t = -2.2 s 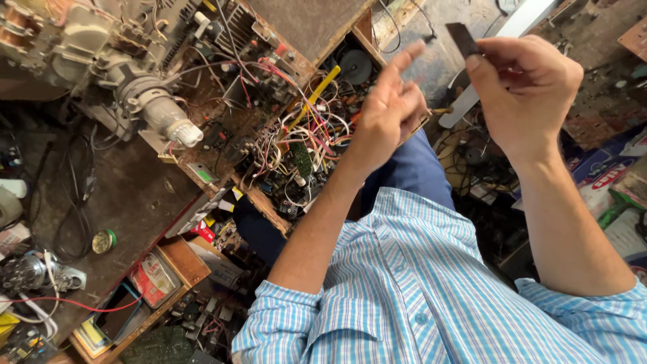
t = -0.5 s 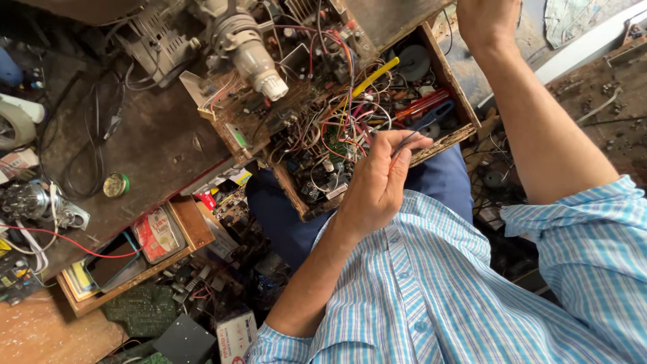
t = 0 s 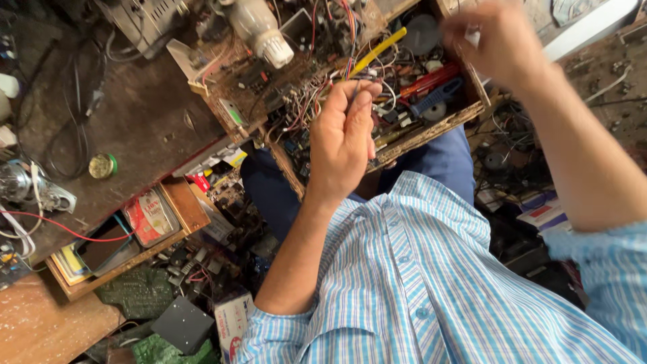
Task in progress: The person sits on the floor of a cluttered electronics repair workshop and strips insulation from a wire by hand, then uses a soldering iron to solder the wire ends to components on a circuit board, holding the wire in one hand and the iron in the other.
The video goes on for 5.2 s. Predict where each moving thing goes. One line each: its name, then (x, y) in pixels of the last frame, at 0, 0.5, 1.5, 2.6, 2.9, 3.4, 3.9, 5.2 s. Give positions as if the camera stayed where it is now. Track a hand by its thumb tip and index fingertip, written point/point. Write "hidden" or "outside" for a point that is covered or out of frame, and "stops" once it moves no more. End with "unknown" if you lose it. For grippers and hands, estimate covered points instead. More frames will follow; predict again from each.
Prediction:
small dark metal blade: hidden (455, 100) (428, 96) hidden hidden hidden hidden hidden
bunch of thin red, brown and blue wires: (356, 93) (409, 86) (392, 95) (383, 103) (385, 103) (371, 98) (361, 95) hidden
small round green flux tin: (102, 166) (102, 166) (102, 166) (102, 166) (102, 166) (102, 166) (102, 166) (138, 140)
left hand: (369, 99)/(380, 91) (420, 95)/(428, 69) (385, 92)/(391, 109) (378, 104)/(384, 108) (380, 105)/(384, 110) (365, 102)/(372, 98) (358, 102)/(367, 104) (407, 92)/(418, 81)
right hand: (446, 62)/(432, 55) (463, 98)/(480, 90) (429, 96)/(439, 80) (415, 99)/(408, 119) (408, 106)/(404, 108) (394, 97)/(390, 104) (389, 88)/(390, 105) (141, 155)/(92, 121)

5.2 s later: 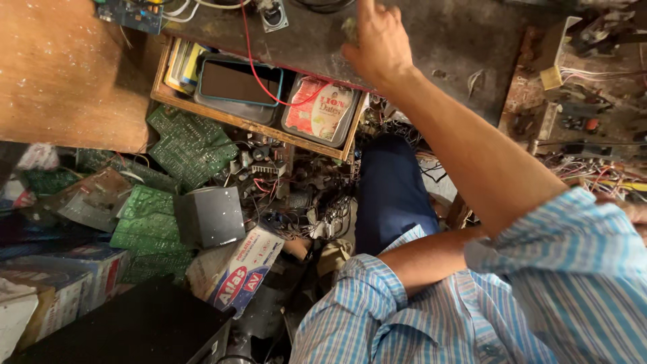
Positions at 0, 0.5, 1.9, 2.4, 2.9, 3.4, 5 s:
bunch of thin red, brown and blue wires: hidden (605, 219) (625, 203) (623, 199) (618, 159) (608, 161) (550, 190)
small round green flux tin: (351, 28) (577, 311) outside outside hidden hidden outside
wooden drawer full of wires and tools: (599, 215) (599, 215) (599, 215) (599, 215) (599, 215) (564, 214) (632, 230)
left hand: (629, 239)/(634, 236) (603, 220)/(605, 222) (631, 208)/(624, 198) (626, 199)/(623, 195) (605, 158)/(600, 160) (606, 156)/(617, 150) (546, 188)/(543, 181)
right hand: (337, 42)/outside (539, 337)/(604, 271) (618, 238)/outside (645, 213)/outside (622, 232)/(619, 235) (530, 280)/(534, 261) unknown

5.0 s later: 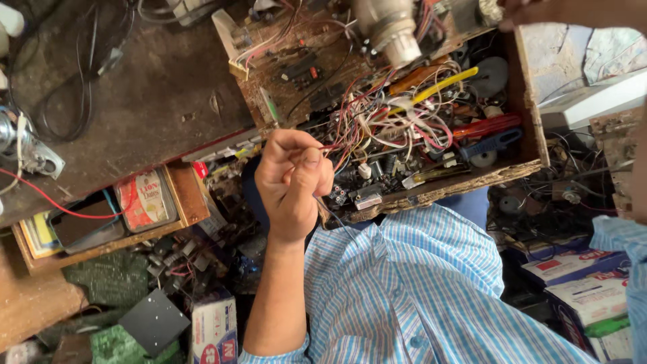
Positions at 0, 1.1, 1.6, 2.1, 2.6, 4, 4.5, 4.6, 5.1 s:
bunch of thin red, brown and blue wires: (321, 150) (313, 147) (298, 144) (309, 145) (300, 144) (322, 156) (379, 154) (375, 154) (377, 142)
wooden drawer full of wires and tools: (420, 129) (420, 129) (422, 135) (431, 95) (437, 73) stops
left hand: (313, 152)/(313, 145) (300, 152)/(300, 147) (285, 150)/(286, 144) (294, 149)/(295, 144) (285, 150)/(288, 149) (308, 166)/(305, 155) (375, 159)/(373, 153) (370, 161)/(369, 154) (373, 149)/(372, 143)

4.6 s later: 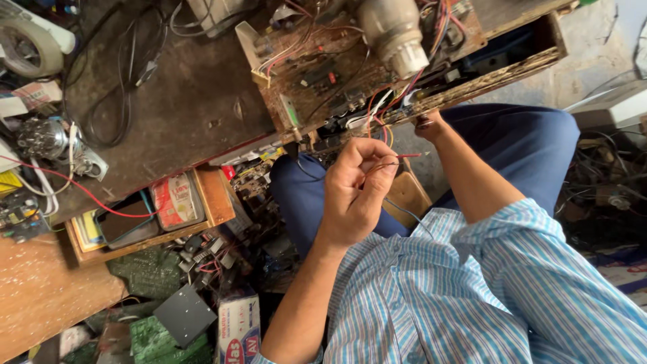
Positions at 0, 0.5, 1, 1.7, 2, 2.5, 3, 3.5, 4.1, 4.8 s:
bunch of thin red, brown and blue wires: (394, 158) (395, 146) (413, 111) (425, 121) (424, 121) (424, 120) (425, 120) (424, 116) (411, 103) (413, 107)
yellow-handled soldering iron: hidden hidden hidden (590, 29) (582, 24) (582, 12) outside outside (554, 192) (545, 190)
left hand: (388, 164)/(387, 158) (392, 153)/(391, 146) (410, 118)/(417, 120) (419, 127)/(423, 131) (417, 128)/(421, 130) (417, 127)/(422, 129) (417, 126)/(422, 128) (423, 119)/(426, 117) (410, 100)/(411, 98) (412, 104)/(415, 102)
right hand: (391, 112)/(397, 93) (403, 113)/(403, 101) outside (615, 26)/(599, 25) (610, 23)/(593, 23) (609, 18)/(597, 16) outside outside (564, 205)/(575, 183) (544, 203)/(559, 176)

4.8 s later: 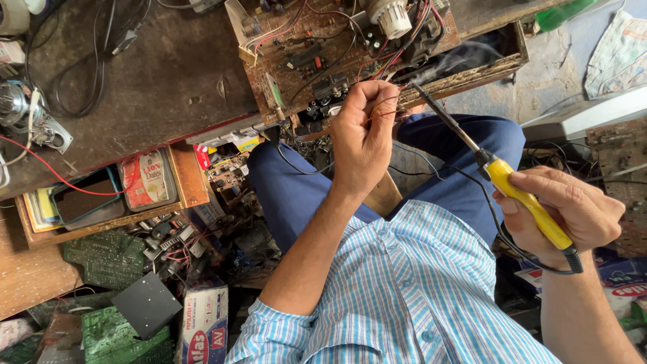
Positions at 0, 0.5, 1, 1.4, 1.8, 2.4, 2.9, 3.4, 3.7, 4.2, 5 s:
bunch of thin red, brown and blue wires: (392, 98) (393, 98) (392, 99) (393, 99) (393, 100) (393, 100) (396, 103) (399, 103) (391, 106) (381, 109) (377, 116)
yellow-handled soldering iron: (505, 179) (508, 181) (507, 179) (504, 177) (503, 180) (507, 180) (504, 179) (507, 178) (572, 151) (565, 128) (550, 41)
left hand: (392, 94)/(394, 94) (392, 95)/(394, 94) (392, 95)/(394, 95) (391, 97)/(395, 94) (393, 96)/(395, 95) (394, 95)/(395, 94) (395, 97)/(395, 94) (397, 95)/(396, 91) (388, 94)/(386, 90) (383, 98)/(381, 100) (378, 102)/(377, 104)
right hand: (504, 190)/(518, 167) (509, 191)/(519, 170) (506, 191)/(518, 170) (503, 191)/(515, 170) (502, 193)/(513, 172) (505, 193)/(516, 171) (504, 191)/(515, 172) (512, 195)/(522, 172) (597, 151)/(564, 154) (589, 123)/(569, 130) (565, 46)/(553, 39)

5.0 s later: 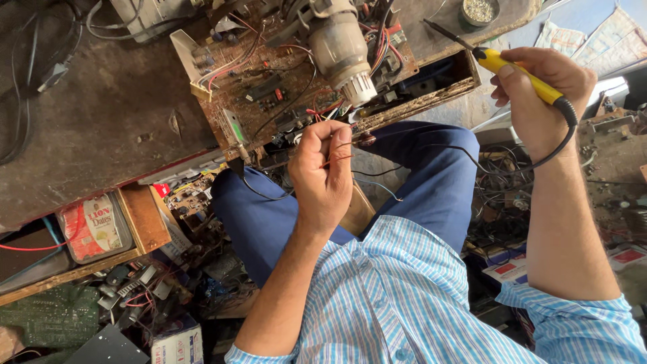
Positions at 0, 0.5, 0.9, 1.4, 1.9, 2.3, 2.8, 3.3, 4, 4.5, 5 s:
bunch of thin red, brown and blue wires: (346, 145) (347, 143) (352, 131) (356, 125) (356, 124) (359, 125) (360, 126) (361, 127) (378, 130) (381, 127) (377, 134)
yellow-handled soldering iron: (498, 64) (501, 58) (535, 126) (475, 188) (481, 187) (477, 188) (477, 189) (477, 190) (572, 52) (554, 67) (536, 84)
left hand: (345, 131)/(345, 132) (346, 132)/(346, 131) (351, 123)/(352, 119) (355, 120)/(359, 118) (355, 119)/(357, 116) (358, 119)/(360, 117) (358, 120)/(361, 117) (360, 121)/(359, 117) (382, 141)/(371, 107) (378, 130)/(371, 123) (378, 128)/(370, 125)
right hand: (512, 69)/(501, 61) (514, 55)/(507, 46) (544, 136)/(552, 121) (477, 199)/(485, 178) (480, 195)/(490, 178) (478, 201)/(486, 177) (478, 201)/(485, 180) (478, 200)/(488, 181) (520, 76)/(544, 65) unknown

